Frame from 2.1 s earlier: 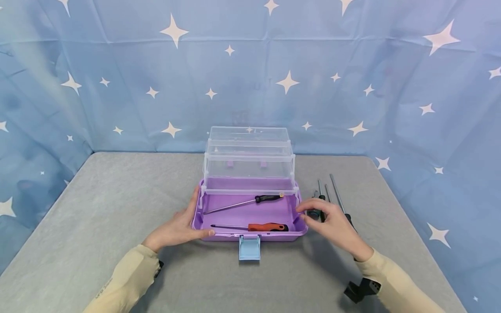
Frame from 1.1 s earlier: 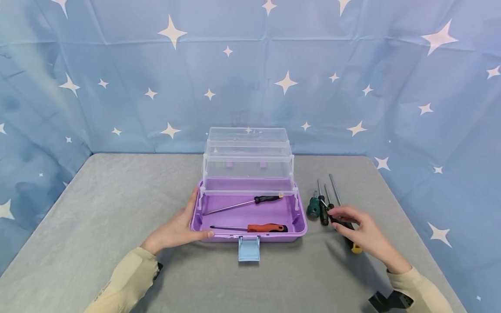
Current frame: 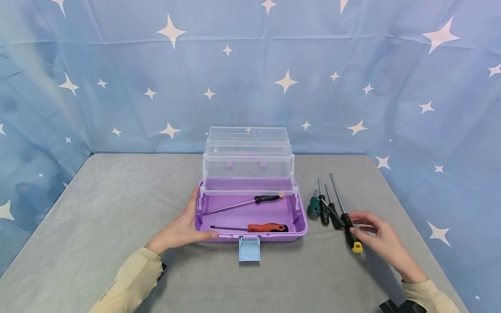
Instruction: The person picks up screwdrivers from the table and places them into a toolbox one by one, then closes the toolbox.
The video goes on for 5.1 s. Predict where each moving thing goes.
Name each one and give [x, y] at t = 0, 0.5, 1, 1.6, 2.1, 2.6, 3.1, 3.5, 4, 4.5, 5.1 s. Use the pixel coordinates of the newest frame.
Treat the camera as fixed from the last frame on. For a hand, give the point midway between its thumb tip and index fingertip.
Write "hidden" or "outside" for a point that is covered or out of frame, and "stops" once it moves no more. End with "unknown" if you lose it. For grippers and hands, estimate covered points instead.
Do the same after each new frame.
long screwdriver with black and yellow handle: [346, 218] [345, 218] [346, 217] [347, 218] [354, 212] [360, 210] [364, 205] [364, 204] [363, 203] [359, 202] [355, 201]
right hand: [357, 223] [357, 223] [355, 225] [355, 226] [366, 222] [373, 218] [378, 213] [379, 213] [377, 211] [373, 210] [370, 208]

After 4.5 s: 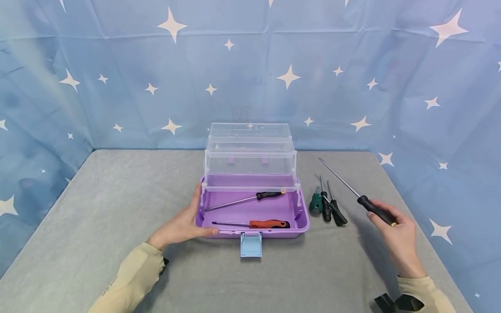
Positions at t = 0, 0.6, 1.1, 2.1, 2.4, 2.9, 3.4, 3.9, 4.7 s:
long screwdriver with black and yellow handle: [362, 200] [359, 198] [358, 203] [335, 211] [328, 213] [319, 214] [308, 213] [299, 213] [289, 212]
right hand: [376, 207] [373, 205] [375, 210] [351, 216] [344, 217] [335, 217] [323, 217] [315, 217] [306, 215]

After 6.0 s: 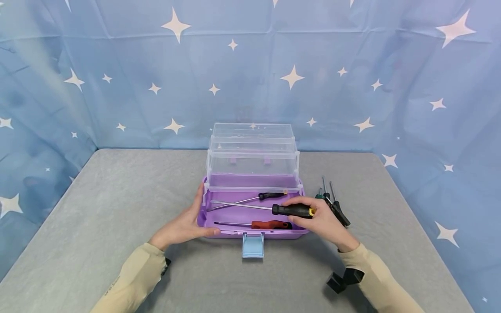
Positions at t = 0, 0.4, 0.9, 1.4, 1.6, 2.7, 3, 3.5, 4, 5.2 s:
long screwdriver with black and yellow handle: [276, 210] [272, 209] [266, 208] stops
right hand: [292, 213] [288, 212] [281, 211] [279, 210] [281, 209] [318, 202] [327, 201] [337, 203] [344, 203] [347, 212]

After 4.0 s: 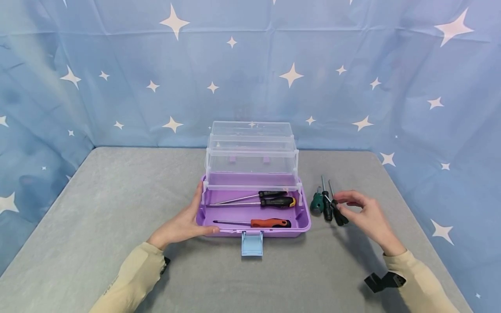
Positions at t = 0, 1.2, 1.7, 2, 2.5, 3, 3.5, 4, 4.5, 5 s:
small thin black screwdriver: [336, 209] [337, 208] [338, 203] [337, 201] [332, 190] [321, 181] [324, 176] [322, 166] [318, 161] [317, 149]
right hand: [342, 202] [345, 210] [345, 207] [345, 204] [342, 192] [333, 183] [335, 178] [333, 169] [329, 163] [328, 152]

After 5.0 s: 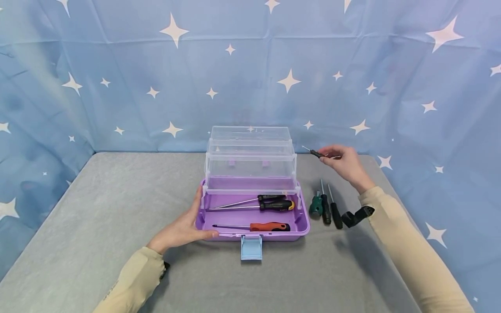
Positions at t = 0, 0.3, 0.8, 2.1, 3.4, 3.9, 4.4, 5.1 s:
small thin black screwdriver: [315, 153] [312, 151] [305, 142] [283, 133] [259, 139] stops
right hand: [326, 156] [323, 152] [316, 144] [295, 134] [272, 133] [285, 132] [300, 142] [319, 177]

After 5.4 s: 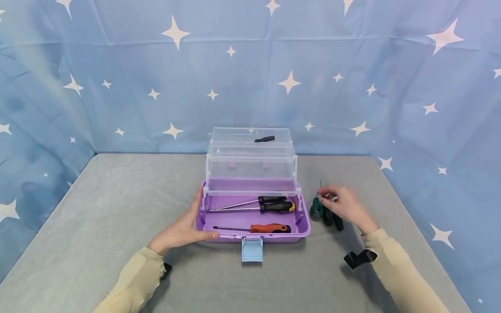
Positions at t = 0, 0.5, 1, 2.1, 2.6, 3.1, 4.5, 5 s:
stubby green screwdriver: [316, 206] [316, 205] [317, 203] [317, 199] [322, 197] [326, 194] [328, 177] [325, 171]
right hand: [326, 197] [326, 204] [324, 206] [325, 204] [330, 202] [333, 198] [337, 180] [334, 174]

